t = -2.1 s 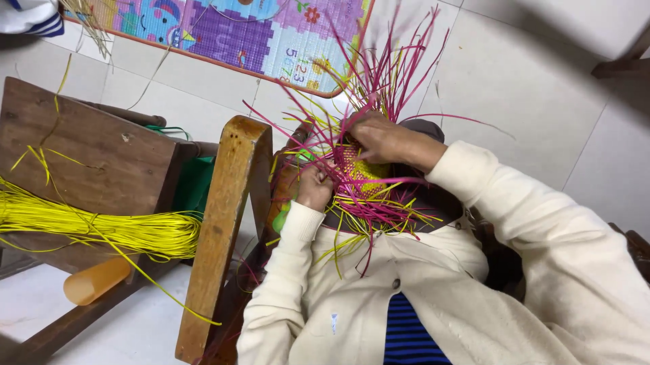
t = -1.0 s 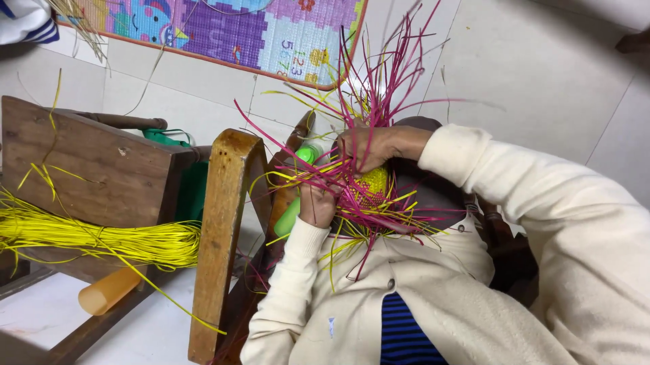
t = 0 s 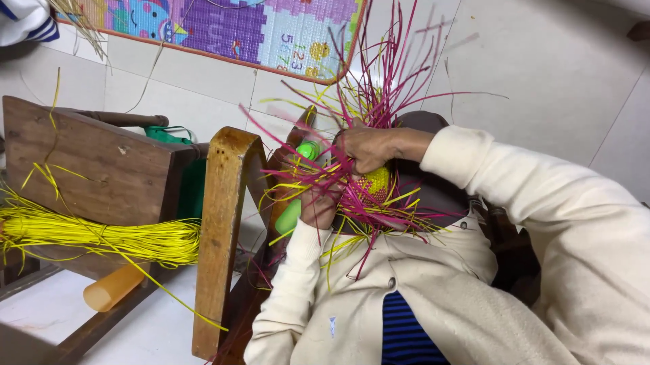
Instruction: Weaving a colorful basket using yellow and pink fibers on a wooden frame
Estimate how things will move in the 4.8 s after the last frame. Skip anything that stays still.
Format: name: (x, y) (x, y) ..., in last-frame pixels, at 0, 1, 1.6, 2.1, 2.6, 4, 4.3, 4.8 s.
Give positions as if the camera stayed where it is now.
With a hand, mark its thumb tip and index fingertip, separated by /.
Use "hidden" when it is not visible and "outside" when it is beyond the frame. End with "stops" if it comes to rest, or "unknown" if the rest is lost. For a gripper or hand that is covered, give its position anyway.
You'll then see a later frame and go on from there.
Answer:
pink and yellow woven basket: (368, 182) (369, 179) (367, 163) (360, 170) (363, 173) stops
left hand: (349, 180)/(346, 177) (339, 185)/(335, 184) (327, 201)/(330, 200) (322, 196)/(326, 199) (327, 202)/(330, 201) (334, 208)/(339, 205) (334, 213)/(341, 214) (343, 207)/(346, 205)
right hand: (352, 176)/(360, 165) (354, 159)/(339, 148) (360, 211)/(354, 206) (366, 227)/(352, 217) (366, 231)/(354, 221) (351, 212)/(350, 209) (333, 213)/(333, 213) (346, 231)/(348, 234)

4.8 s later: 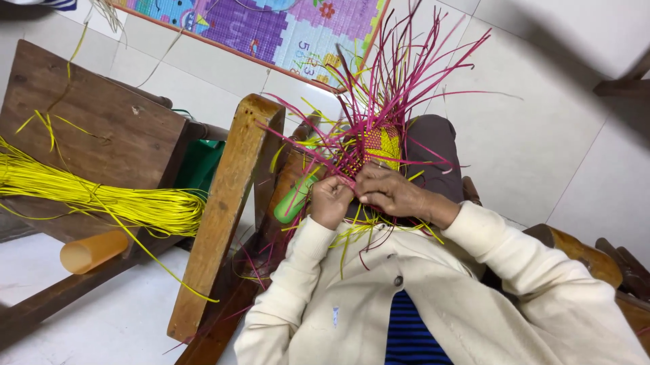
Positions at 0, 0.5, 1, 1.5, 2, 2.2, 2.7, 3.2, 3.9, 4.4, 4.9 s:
left hand: (350, 185)/(354, 183) (330, 190)/(338, 182) (345, 181)/(347, 183) (345, 184)/(349, 181) (344, 182)/(347, 181) (341, 182)/(348, 181) (342, 181)/(348, 180) (347, 181)/(352, 180) (345, 178)/(347, 172) (350, 177)/(355, 182) (352, 178)/(355, 181)
right hand: (358, 197)/(359, 200) (360, 208)/(361, 208) (359, 205)/(361, 206) (343, 178)/(340, 172) (344, 167)/(346, 169) (351, 173)/(356, 176) (359, 189)/(355, 187) (364, 182)/(366, 187) (348, 179)/(343, 175) (365, 181)/(381, 179) (361, 168)/(361, 175)

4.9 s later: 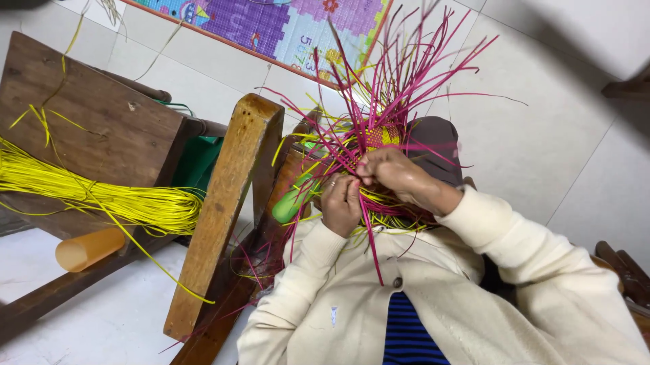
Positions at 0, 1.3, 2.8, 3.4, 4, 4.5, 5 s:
left hand: (350, 181)/(353, 183) (350, 173)/(354, 173) (364, 160)/(365, 163) (359, 160)/(352, 165) (354, 160)/(355, 161) stops
right hand: (360, 171)/(359, 178) (356, 167)/(354, 163) (360, 168)/(356, 165) (340, 196)/(333, 192) (354, 146)/(356, 149) (371, 163)/(365, 165) (362, 149)/(362, 154)

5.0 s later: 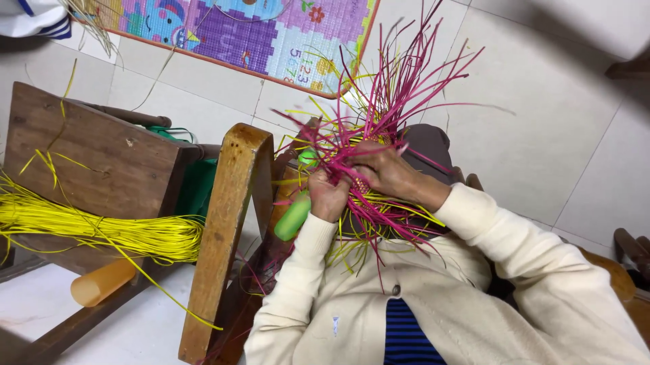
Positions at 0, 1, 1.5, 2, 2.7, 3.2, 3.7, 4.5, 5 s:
left hand: (348, 173)/(350, 173) (353, 164)/(351, 168) (333, 186)/(335, 186) (333, 188)/(336, 189) (337, 192)/(341, 184) (337, 194)/(342, 190) (330, 200)/(337, 192) (336, 194)/(342, 192) (336, 193)/(344, 191)
right hand: (353, 166)/(353, 170) (369, 192)/(364, 198) (352, 174)/(343, 172) (345, 180)/(338, 176) (335, 177)/(336, 175) (353, 211)/(346, 204) (349, 205)/(349, 201) (337, 187)/(338, 186) (358, 207)/(352, 203)

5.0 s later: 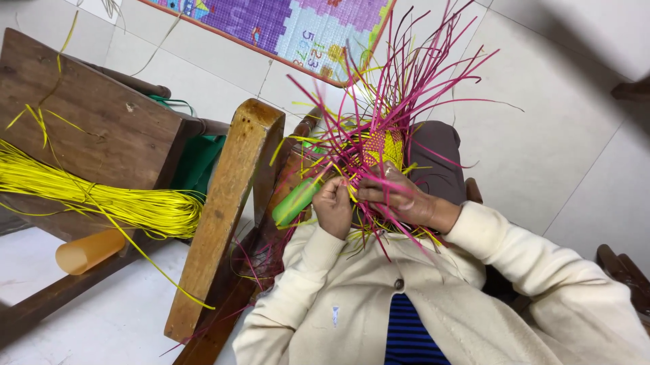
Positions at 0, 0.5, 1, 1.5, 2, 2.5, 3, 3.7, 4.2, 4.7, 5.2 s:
pink and yellow woven basket: (378, 151) (383, 147) (381, 147) (379, 164) (379, 150) (375, 167) (377, 155) (380, 153) (381, 151) (376, 157) (374, 163)
left hand: (342, 182)/(351, 181) (347, 181)/(352, 185) (344, 177)/(348, 172) (347, 176)/(349, 175) (345, 171)/(352, 174) (347, 173)/(352, 170) (353, 169)/(357, 175) (356, 158)/(357, 164) (359, 163)/(356, 160) (354, 166)/(355, 163) (362, 171)/(355, 162)
right hand: (364, 199)/(358, 194) (352, 176)/(340, 175) (353, 178)/(345, 177) (350, 159)/(353, 158) (361, 181)/(364, 181) (357, 153)/(356, 152) (365, 165)/(362, 163) (366, 206)/(355, 205) (372, 195)/(380, 173) (386, 196)/(383, 193) (380, 206)/(378, 201)

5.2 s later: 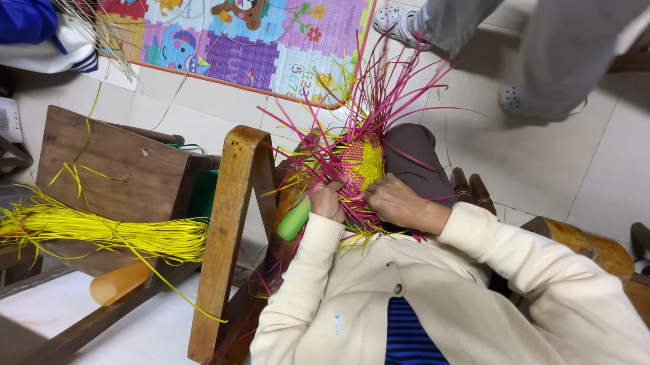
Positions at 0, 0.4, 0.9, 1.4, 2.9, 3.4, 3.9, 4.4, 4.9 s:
pink and yellow woven basket: (359, 166) (362, 156) (363, 151) (362, 167) (360, 163) (355, 170) (346, 173) (340, 173) (328, 214)
bundle of yellow fibers: (110, 234) (110, 234) (110, 234) (110, 234) (110, 234) (110, 234) (105, 231) (82, 276) outside
left hand: (349, 175)/(341, 167) (350, 173)/(345, 170) (343, 185)/(345, 170) (348, 172)/(344, 173) (342, 178)/(346, 181) (351, 181)/(344, 172) (126, 216)/(79, 252) (116, 254)/(89, 290) (179, 318)/outside
right hand: (371, 205)/(368, 201) (350, 171)/(348, 172) (349, 172)/(345, 174) (307, 244)/(302, 247) (343, 175)/(339, 170) (317, 155)/(315, 153) (334, 164)/(339, 168) (326, 170)/(330, 172) (302, 196)/(298, 179)

